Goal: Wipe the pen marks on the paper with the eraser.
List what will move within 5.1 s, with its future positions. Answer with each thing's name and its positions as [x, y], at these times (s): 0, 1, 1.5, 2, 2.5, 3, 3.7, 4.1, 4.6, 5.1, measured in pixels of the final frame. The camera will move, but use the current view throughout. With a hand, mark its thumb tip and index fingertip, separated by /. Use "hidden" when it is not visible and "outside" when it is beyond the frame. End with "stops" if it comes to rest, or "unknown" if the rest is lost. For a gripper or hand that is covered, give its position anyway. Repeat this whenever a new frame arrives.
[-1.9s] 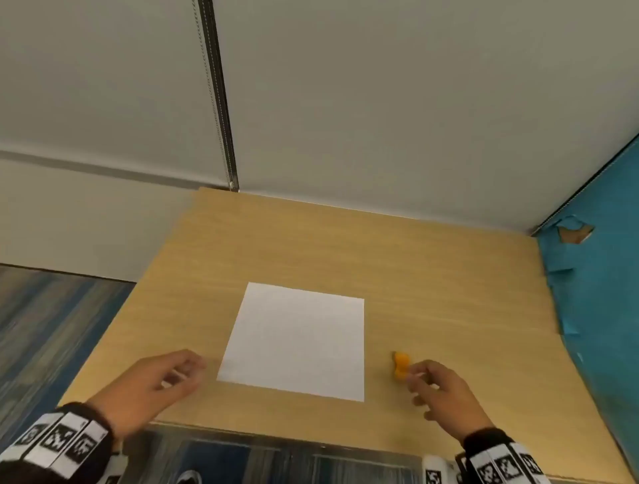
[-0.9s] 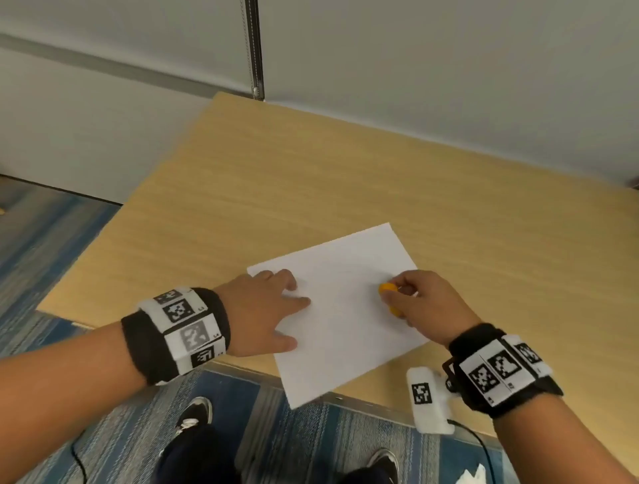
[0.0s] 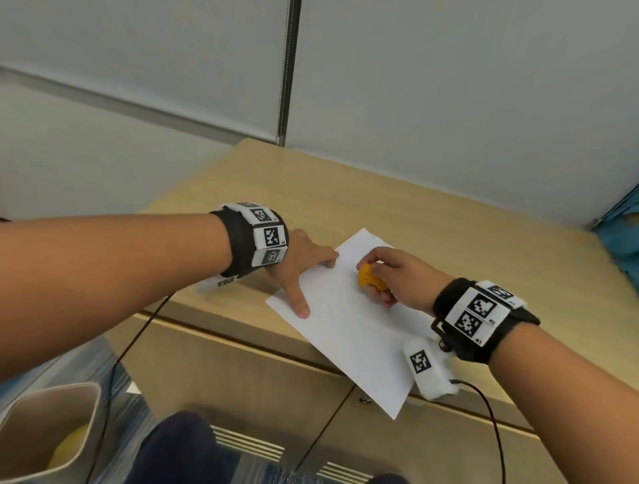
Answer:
white sheet of paper: [361, 315] [362, 317] [364, 319] [361, 318] [364, 315] [371, 310] [377, 315] stops
orange eraser: [370, 277] [343, 264] [322, 290] [347, 256] [362, 255] [376, 278] [354, 255] [343, 258] [338, 278] [360, 246]
left hand: [308, 313]/[334, 257] [308, 318]/[347, 256] [308, 318]/[343, 261] [309, 318]/[345, 251] [309, 316]/[346, 250] [331, 307]/[336, 244] [327, 314]/[350, 248] [326, 316]/[351, 251] [325, 317]/[349, 248] [329, 317]/[345, 244]
right hand: [375, 268]/[363, 275] [336, 266]/[351, 267] [318, 298]/[330, 292] [342, 260]/[359, 262] [360, 253]/[378, 261] [372, 276]/[389, 284] [347, 255]/[365, 261] [337, 266]/[351, 270] [333, 283]/[349, 281] [353, 249]/[371, 257]

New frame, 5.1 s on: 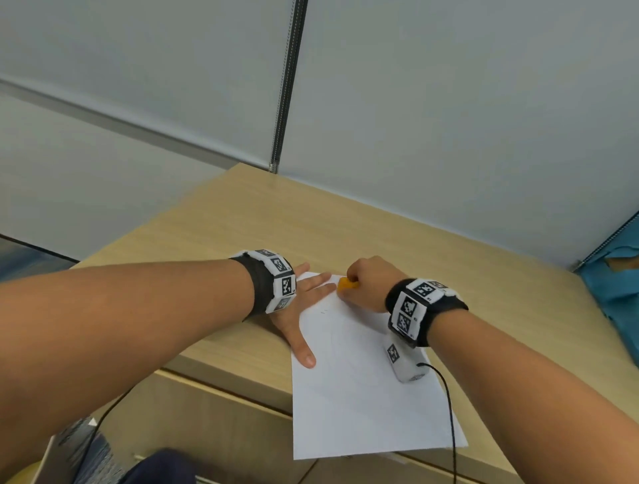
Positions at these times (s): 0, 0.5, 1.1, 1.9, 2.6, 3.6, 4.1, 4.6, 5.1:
white sheet of paper: [362, 360] [367, 361] [365, 362] [363, 360] [363, 363] [359, 348] [364, 348] stops
orange eraser: [346, 285] [364, 318] [331, 326] [316, 319] [319, 329] [357, 308] [331, 296] [316, 320] [342, 290]
left hand: [310, 363]/[332, 281] [330, 359]/[327, 284] [301, 352]/[332, 277] [301, 356]/[333, 283] [299, 354]/[331, 278] [301, 351]/[315, 281] [305, 360]/[331, 284] stops
right hand: [339, 288]/[357, 297] [363, 316]/[378, 326] [325, 333]/[343, 333] [309, 328]/[330, 326] [313, 335]/[335, 331] [354, 307]/[370, 316] [323, 299]/[339, 304] [308, 330]/[330, 331] [335, 291]/[355, 302]

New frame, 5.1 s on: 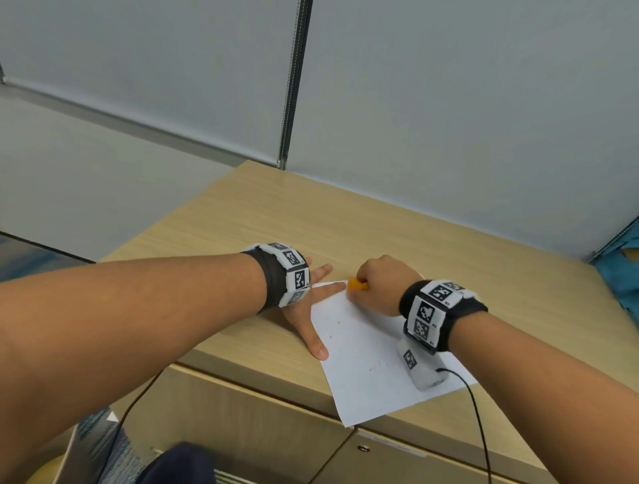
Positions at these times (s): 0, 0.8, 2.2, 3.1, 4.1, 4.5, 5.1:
white sheet of paper: [383, 342] [384, 340] [367, 346] [379, 344] [386, 337] [386, 340] [382, 344]
orange eraser: [356, 285] [385, 312] [332, 304] [375, 304] [334, 301] [346, 278] [388, 312]
left hand: [320, 354]/[345, 279] [335, 366]/[327, 297] [311, 351]/[345, 278] [332, 356]/[319, 297] [323, 340]/[346, 272] [323, 341]/[346, 267] [342, 373]/[327, 294]
right hand: [349, 287]/[370, 298] [384, 309]/[403, 321] [326, 307]/[347, 312] [371, 300]/[389, 310] [326, 308]/[348, 309] [337, 284]/[355, 293] [387, 308]/[406, 323]

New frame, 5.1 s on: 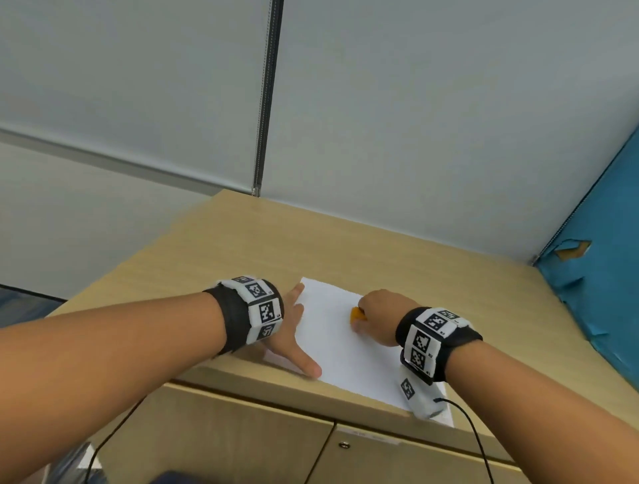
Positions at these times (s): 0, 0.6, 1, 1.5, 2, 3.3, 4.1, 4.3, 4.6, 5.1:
white sheet of paper: [353, 343] [356, 345] [354, 346] [354, 345] [355, 341] [349, 356] [350, 358] [348, 351] [351, 348] [344, 350]
orange eraser: [357, 315] [317, 339] [317, 328] [325, 306] [364, 304] [315, 330] [316, 345] [342, 299] [369, 319] [347, 309]
left hand: [319, 370]/[303, 304] [310, 366]/[330, 298] [310, 367]/[330, 301] [309, 366]/[329, 298] [320, 370]/[320, 297] [297, 369]/[327, 295] [298, 372]/[326, 294] [302, 370]/[325, 293] [310, 373]/[320, 293] [313, 328]/[312, 278]
right hand: [356, 312]/[373, 323] [309, 346]/[327, 350] [310, 334]/[325, 338] [319, 311]/[335, 318] [363, 298]/[377, 313] [308, 333]/[329, 339] [308, 348]/[337, 352] [339, 295]/[358, 303] [369, 316]/[384, 326] [343, 311]/[362, 318]

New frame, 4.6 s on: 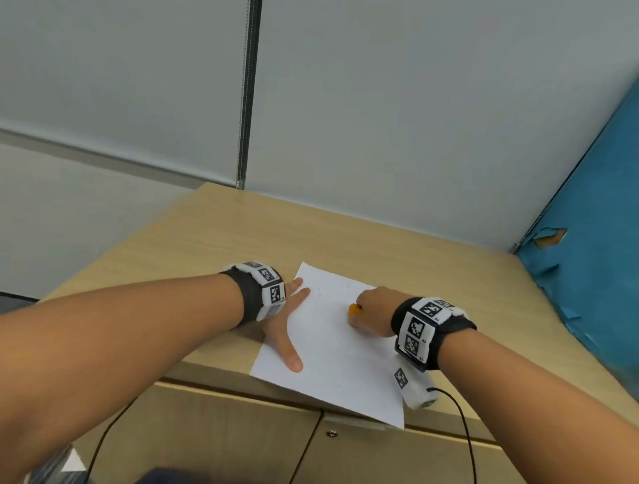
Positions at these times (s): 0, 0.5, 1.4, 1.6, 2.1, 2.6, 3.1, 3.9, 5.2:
orange eraser: [354, 310] [332, 301] [311, 281] [301, 301] [351, 320] [327, 312] [291, 317] [306, 303] [313, 306]
left hand: [296, 365]/[306, 285] [299, 321]/[297, 271] [294, 341]/[307, 277] [295, 341]/[307, 277] [311, 339]/[283, 287] [289, 349]/[306, 290] [282, 357]/[306, 295] [284, 358]/[309, 289] [285, 357]/[308, 286]
right hand: [354, 307]/[369, 317] [329, 303]/[347, 310] [306, 284]/[320, 292] [296, 305]/[315, 310] [351, 321]/[370, 330] [320, 312]/[342, 320] [289, 317]/[307, 323] [299, 307]/[317, 318] [305, 309]/[325, 318]

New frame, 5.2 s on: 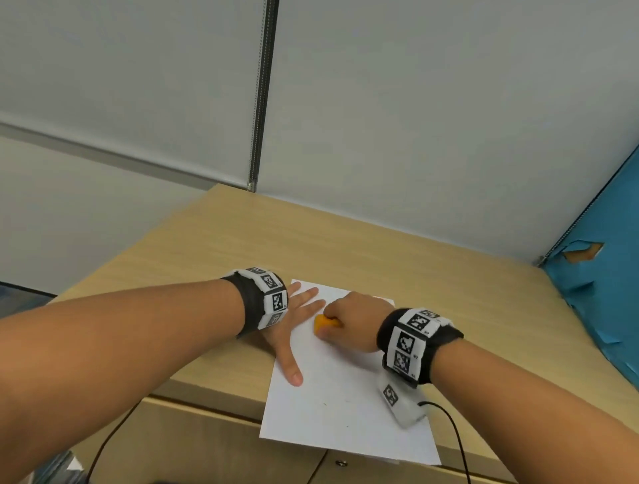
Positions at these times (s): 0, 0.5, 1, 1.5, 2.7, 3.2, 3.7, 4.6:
orange eraser: [326, 322] [328, 309] [313, 350] [360, 311] [310, 338] [317, 311] [332, 317] [325, 350]
right hand: [317, 326]/[338, 336] [320, 311]/[340, 323] [306, 357]/[335, 358] [353, 306]/[376, 322] [305, 344]/[323, 346] [310, 316]/[330, 326] [328, 313]/[352, 326] [321, 356]/[343, 359]

